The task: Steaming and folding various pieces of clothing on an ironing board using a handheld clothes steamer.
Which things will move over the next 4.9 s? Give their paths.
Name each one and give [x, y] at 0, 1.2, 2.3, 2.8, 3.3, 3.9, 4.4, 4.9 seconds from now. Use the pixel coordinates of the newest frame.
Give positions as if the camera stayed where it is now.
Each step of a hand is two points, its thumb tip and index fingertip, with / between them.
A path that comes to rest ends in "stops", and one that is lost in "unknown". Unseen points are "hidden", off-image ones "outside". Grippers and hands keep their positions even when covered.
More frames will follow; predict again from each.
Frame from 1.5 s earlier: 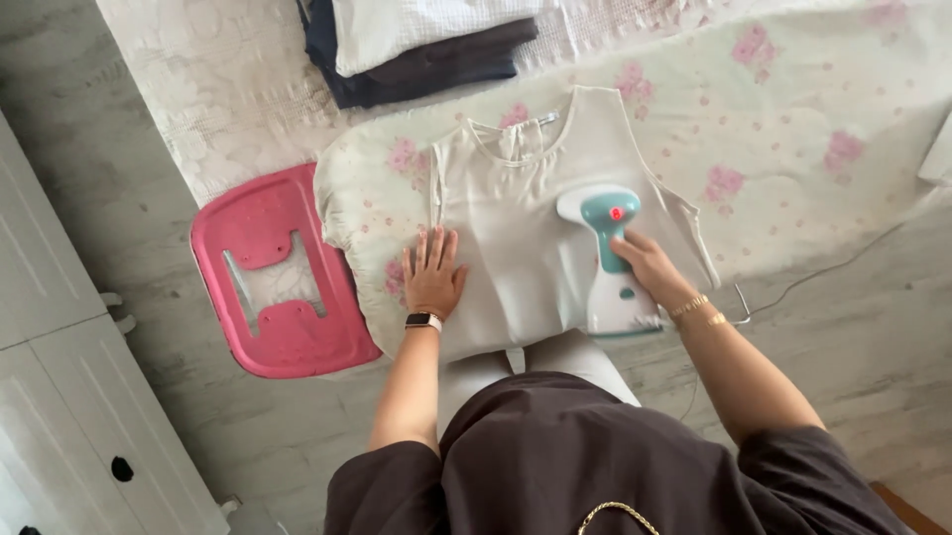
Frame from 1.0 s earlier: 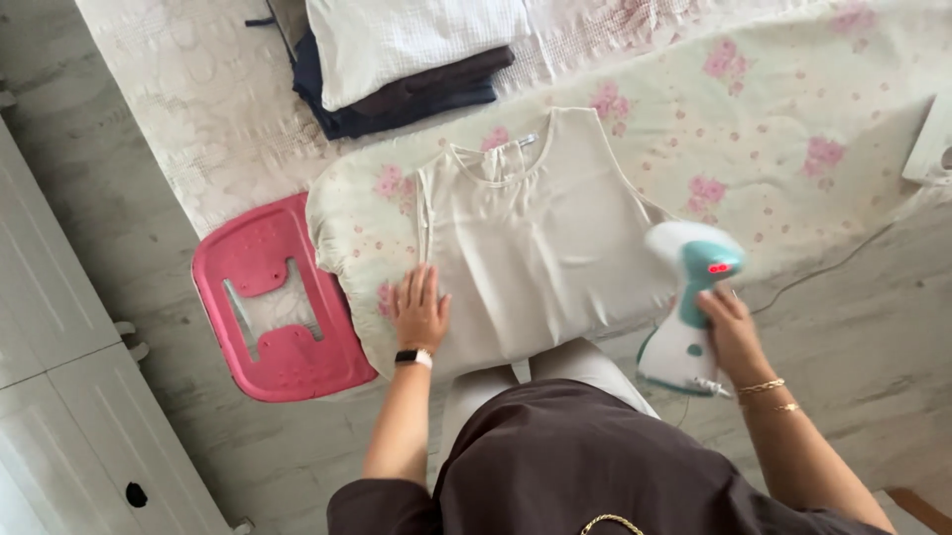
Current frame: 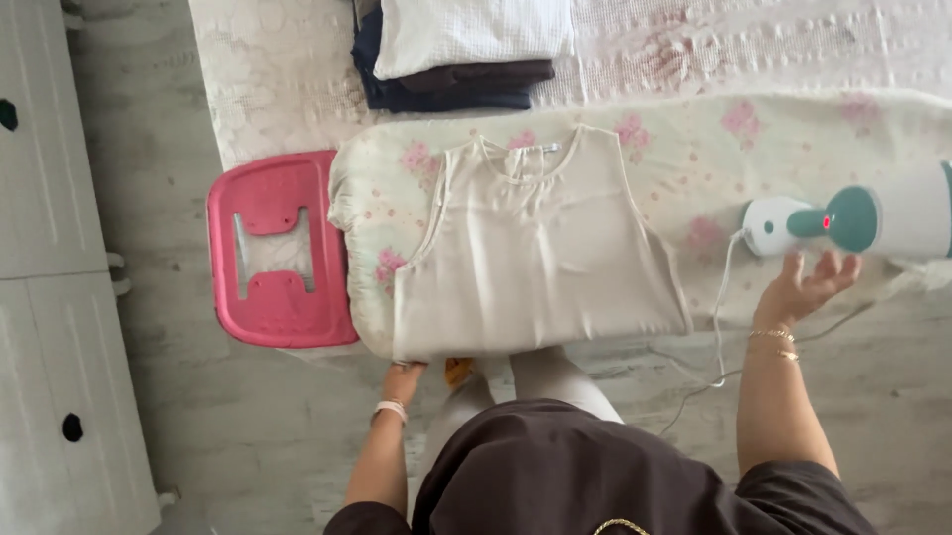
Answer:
cream sleeveless satin blouse: [538, 253] [328, 398] [431, 243] [467, 63] outside [491, 156] [506, 168] [513, 162]
left hand: [427, 358]/[417, 349] [180, 432]/[178, 427] outside unknown
right hand: [787, 254]/[837, 251] [376, 392]/[364, 382] unknown

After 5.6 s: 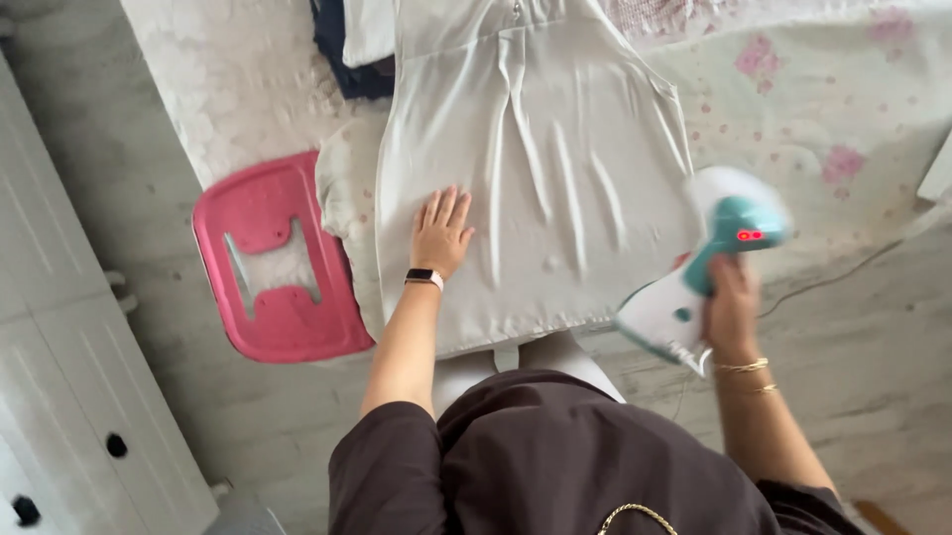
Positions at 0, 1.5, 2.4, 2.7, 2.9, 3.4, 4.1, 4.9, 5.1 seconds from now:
white and teal handheld steamer: [702, 270] [549, 259] [567, 208] [658, 168] [621, 218] [538, 230] [544, 202] [560, 240] [548, 197]
left hand: [472, 230]/[468, 196] [458, 234]/[454, 195] [455, 233]/[450, 192] [455, 235]/[450, 195] [473, 228]/[471, 191] [486, 217]/[484, 174] stops
right hand: [719, 255]/[710, 240] [584, 246]/[557, 246] [603, 192]/[579, 195] [696, 156]/[669, 159] [659, 208]/[624, 209] [559, 211]/[547, 209] [560, 183]/[547, 192] [564, 214]/[554, 221] [558, 179]/[546, 188]

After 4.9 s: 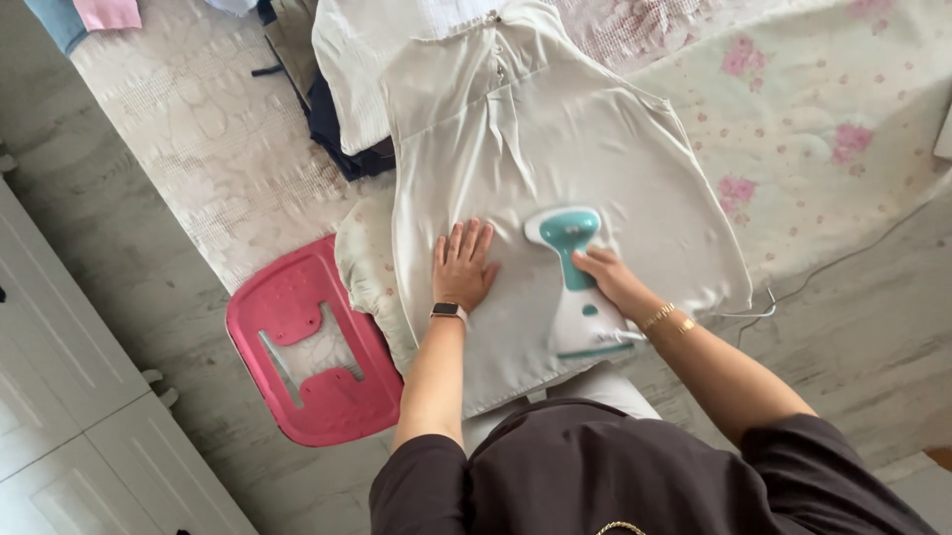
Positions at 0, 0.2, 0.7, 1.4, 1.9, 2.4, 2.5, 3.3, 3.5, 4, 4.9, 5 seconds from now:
white and teal handheld steamer: [579, 282] [559, 245] [642, 308] [467, 360] [422, 291] [420, 312] [405, 283] [444, 307] [409, 262] [513, 361] [523, 336] [558, 361]
left hand: [495, 265]/[487, 226] [493, 264]/[485, 225] [561, 356]/[571, 323] [500, 409]/[513, 381] [489, 395]/[511, 376] [473, 399]/[507, 378] [478, 395]/[504, 376] [475, 394]/[503, 376] [472, 391]/[497, 374] [498, 410]/[517, 388] [498, 403]/[519, 375] [495, 371]/[506, 342]
right hand: [574, 252]/[564, 257] [562, 221]/[551, 229] [646, 285]/[626, 288] [456, 337]/[452, 340] [418, 263]/[413, 275] [410, 288]/[409, 291] [396, 260]/[396, 264] [428, 283]/[429, 289] [397, 239]/[397, 247] [502, 336]/[495, 337] [518, 311]/[509, 312] [557, 332]/[544, 332]

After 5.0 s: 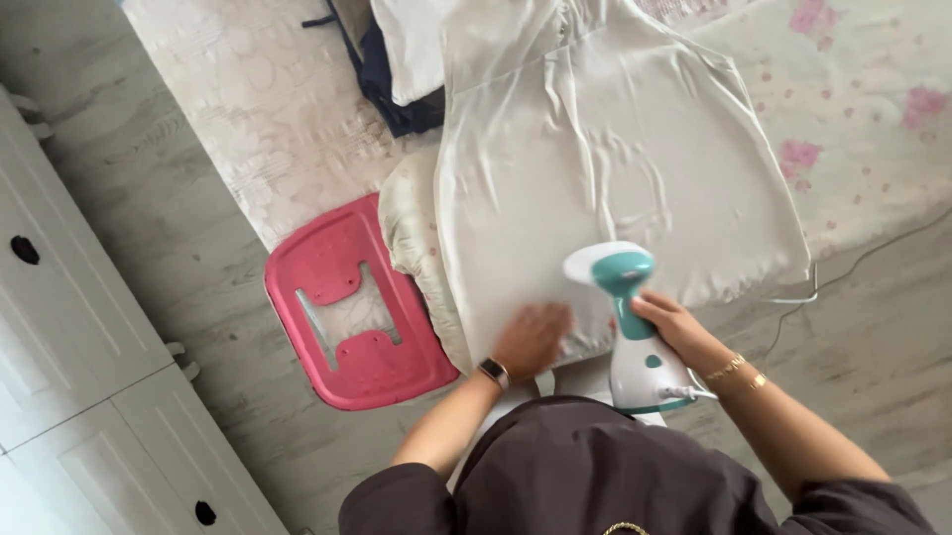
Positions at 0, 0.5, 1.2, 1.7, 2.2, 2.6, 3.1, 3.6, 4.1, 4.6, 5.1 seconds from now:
white and teal handheld steamer: [635, 327] [641, 273] [587, 254] [600, 234] [607, 199] [618, 182] [563, 215] [584, 237] [646, 180] [568, 279] [650, 222]
left hand: [559, 343]/[571, 313] [518, 242]/[497, 203] [525, 224]/[514, 182] [506, 226]/[487, 187] [503, 227]/[484, 189] [500, 228]/[482, 188] [499, 227]/[481, 187] [500, 227]/[481, 188] [499, 231]/[483, 192] [517, 276]/[499, 240] [520, 278]/[501, 242]
right hand: [635, 296]/[618, 298] [657, 248]/[636, 254] [600, 224]/[584, 230] [616, 202]/[601, 206] [618, 167]/[604, 175] [625, 149]/[613, 154] [576, 182]/[564, 184] [600, 205]/[587, 203] [673, 156]/[651, 163] [591, 254]/[575, 256] [679, 204]/[654, 210]

